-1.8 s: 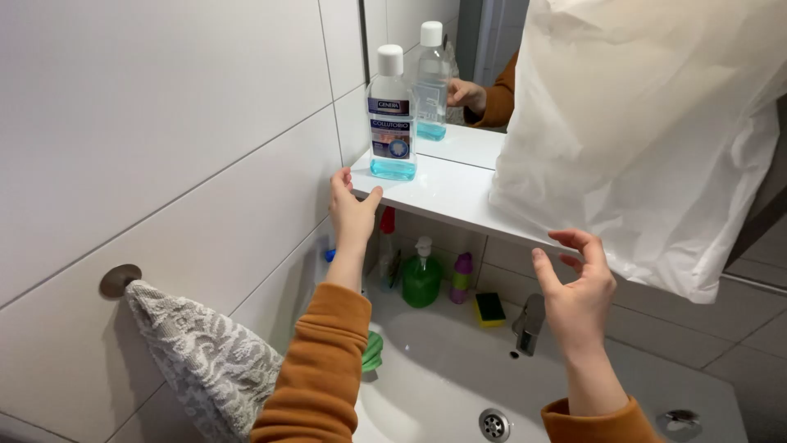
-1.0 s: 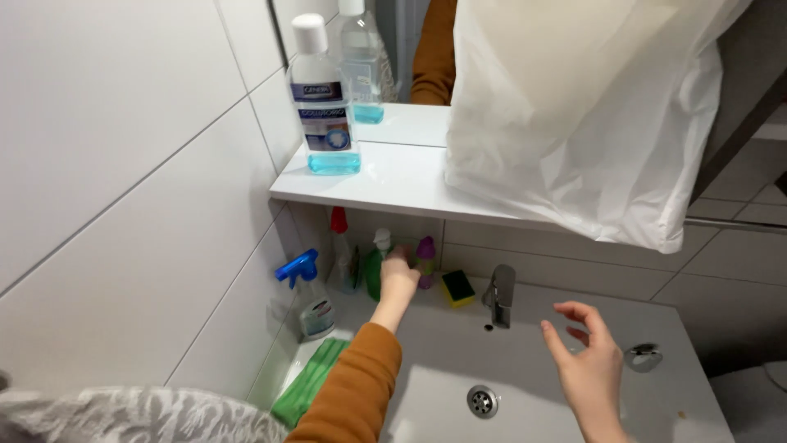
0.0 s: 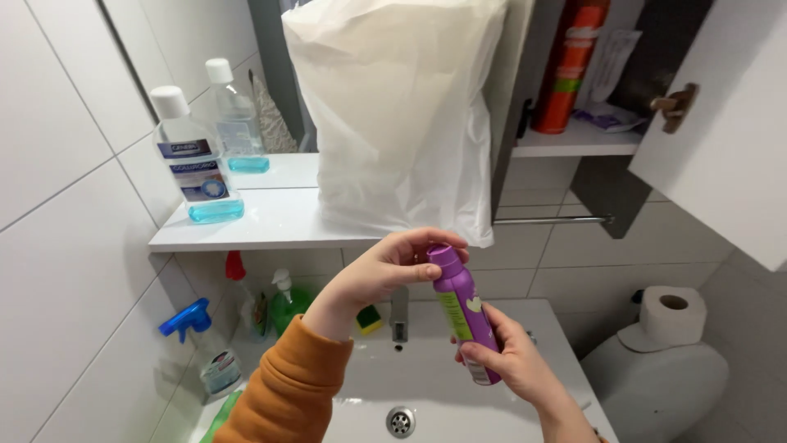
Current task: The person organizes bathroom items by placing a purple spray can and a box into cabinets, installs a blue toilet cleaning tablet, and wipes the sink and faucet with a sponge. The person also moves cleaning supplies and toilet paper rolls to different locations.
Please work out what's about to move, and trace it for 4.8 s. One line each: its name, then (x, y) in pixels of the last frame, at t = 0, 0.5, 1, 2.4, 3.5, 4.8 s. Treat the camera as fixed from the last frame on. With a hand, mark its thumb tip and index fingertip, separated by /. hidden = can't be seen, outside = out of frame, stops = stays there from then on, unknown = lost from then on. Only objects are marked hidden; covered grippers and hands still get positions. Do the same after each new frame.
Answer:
purple Fa spray can: (465, 315) (588, 278) (612, 264) (606, 70) (660, 53) (786, 48)
left hand: (440, 271)/(463, 247) (574, 242)/(576, 206) (601, 209)/(595, 177) (562, 102)/(532, 73) (598, 80)/(598, 14) outside
right hand: (461, 345)/(457, 321) (540, 304)/(560, 275) (549, 282)/(561, 273) (569, 106)/(603, 86) (599, 100)/(644, 63) (690, 118)/(744, 73)

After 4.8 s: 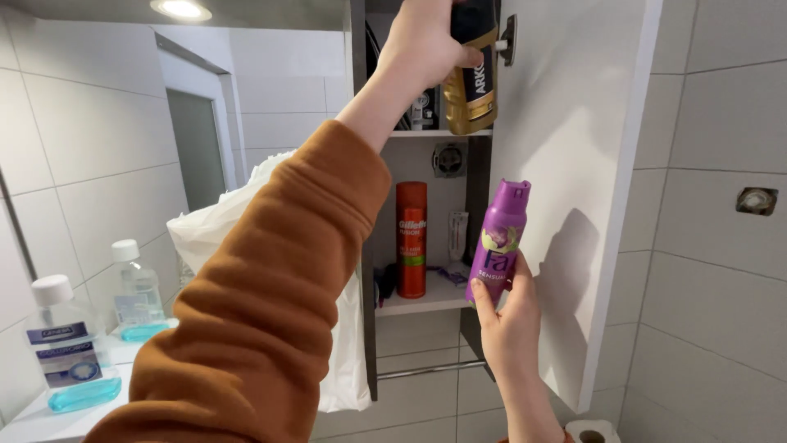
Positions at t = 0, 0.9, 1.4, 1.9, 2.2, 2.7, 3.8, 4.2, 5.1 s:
purple Fa spray can: (498, 242) (504, 276) (499, 272) (484, 173) (478, 70) (461, 62) (452, 65) stops
gold Arko bottle: (471, 71) (449, 253) (445, 255) (446, 262) stops
white wall cabinet door: (572, 185) (572, 185) (572, 185) (572, 185) (572, 185) (572, 185) (572, 185) (575, 158) (493, 158)
left hand: (478, 59)/(464, 7) (456, 239)/(447, 209) (448, 233)/(446, 214) (435, 158)/(437, 158) (412, 111)/(412, 94) (440, 120)/(407, 74) (392, 196)/(377, 151) (366, 270)/(357, 230) (378, 322)/(374, 295)
right hand: (479, 282)/(506, 249) (484, 310)/(525, 278) (481, 307)/(520, 277) (470, 206)/(507, 174) (462, 113)/(499, 75) (455, 103)/(479, 76) (472, 196)/(501, 150) (552, 263)/(645, 236) (454, 314)/(468, 272)

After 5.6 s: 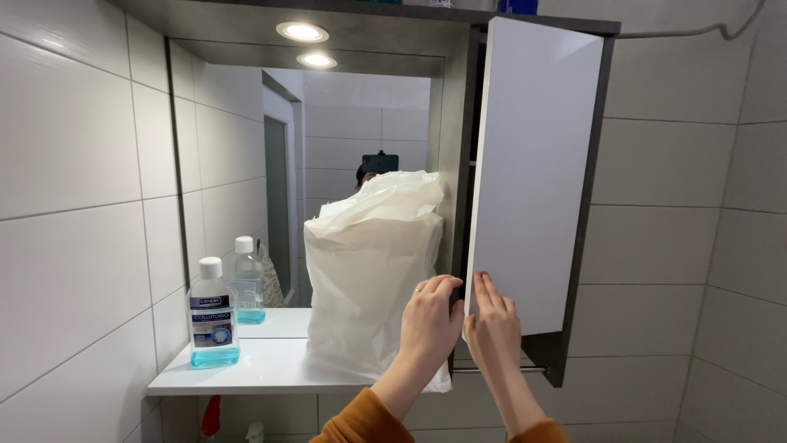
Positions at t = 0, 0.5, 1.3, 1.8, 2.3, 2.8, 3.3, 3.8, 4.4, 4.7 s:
blue Tandil box: (518, 6) (518, 6) outside outside outside (545, 129) (483, 440) outside outside outside
left hand: (454, 302)/(458, 285) (457, 280)/(460, 264) (443, 113)/(443, 96) (453, 55)/(452, 33) (451, 67)/(450, 53) (461, 184)/(455, 173) outside/(444, 435) outside outside outside
right hand: (478, 318)/(477, 275) (480, 256)/(475, 236) (500, 5)/outside (501, 7)/outside outside (568, 181)/(588, 159) outside/(525, 436) outside outside outside

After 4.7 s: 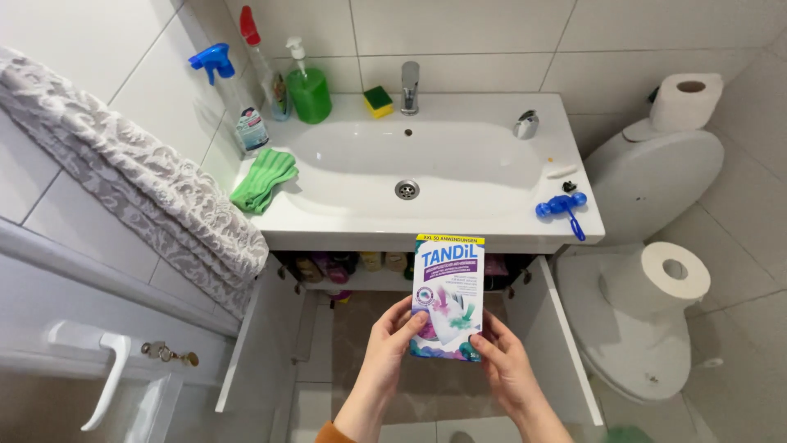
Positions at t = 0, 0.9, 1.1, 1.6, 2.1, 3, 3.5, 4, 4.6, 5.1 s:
blue Tandil box: (448, 298) (465, 304) (476, 269) (492, 253) (500, 249) (500, 249) hidden hidden hidden hidden
small black plastic piece: (569, 186) (569, 186) (569, 186) (569, 186) (569, 186) (569, 186) (569, 186) (569, 186) (575, 173) (583, 171)
left hand: (426, 315)/(422, 297) (451, 317)/(453, 311) (463, 280)/(464, 271) (478, 246)/(465, 246) (480, 291)/(482, 275) (486, 258)/(494, 251) (440, 243)/(447, 232) (525, 207)/(524, 200) (550, 149)/(552, 143) (546, 165)/(557, 163)
right hand: (471, 335)/(472, 309) (476, 323)/(478, 319) (486, 293)/(491, 284) (486, 251)/(509, 259) (484, 287)/(496, 284) (543, 281)/(549, 247) (554, 250)/(549, 209) (587, 228)/(586, 208) (575, 169)/(578, 160) (586, 169)/(578, 166)

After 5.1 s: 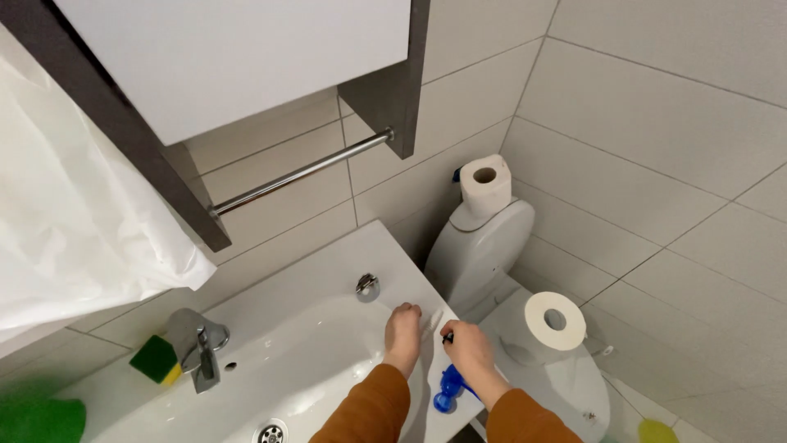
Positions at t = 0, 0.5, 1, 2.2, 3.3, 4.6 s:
small black plastic piece: (448, 337) (455, 331) (555, 359) outside outside hidden
left hand: (407, 329)/(416, 322) (429, 321)/(442, 305) (559, 371)/(569, 365) outside outside outside
right hand: (451, 341)/(442, 337) (453, 332)/(453, 327) (551, 360)/(545, 353) outside outside outside

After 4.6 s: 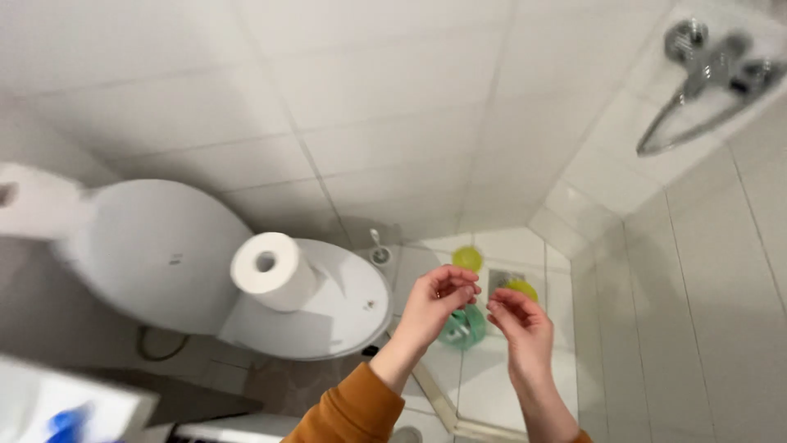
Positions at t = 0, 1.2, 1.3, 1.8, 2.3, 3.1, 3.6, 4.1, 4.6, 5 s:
left hand: (472, 290)/(476, 281) outside outside outside outside outside outside outside outside outside
right hand: (490, 305)/(497, 293) outside outside outside outside outside outside outside outside (360, 440)/(356, 428)

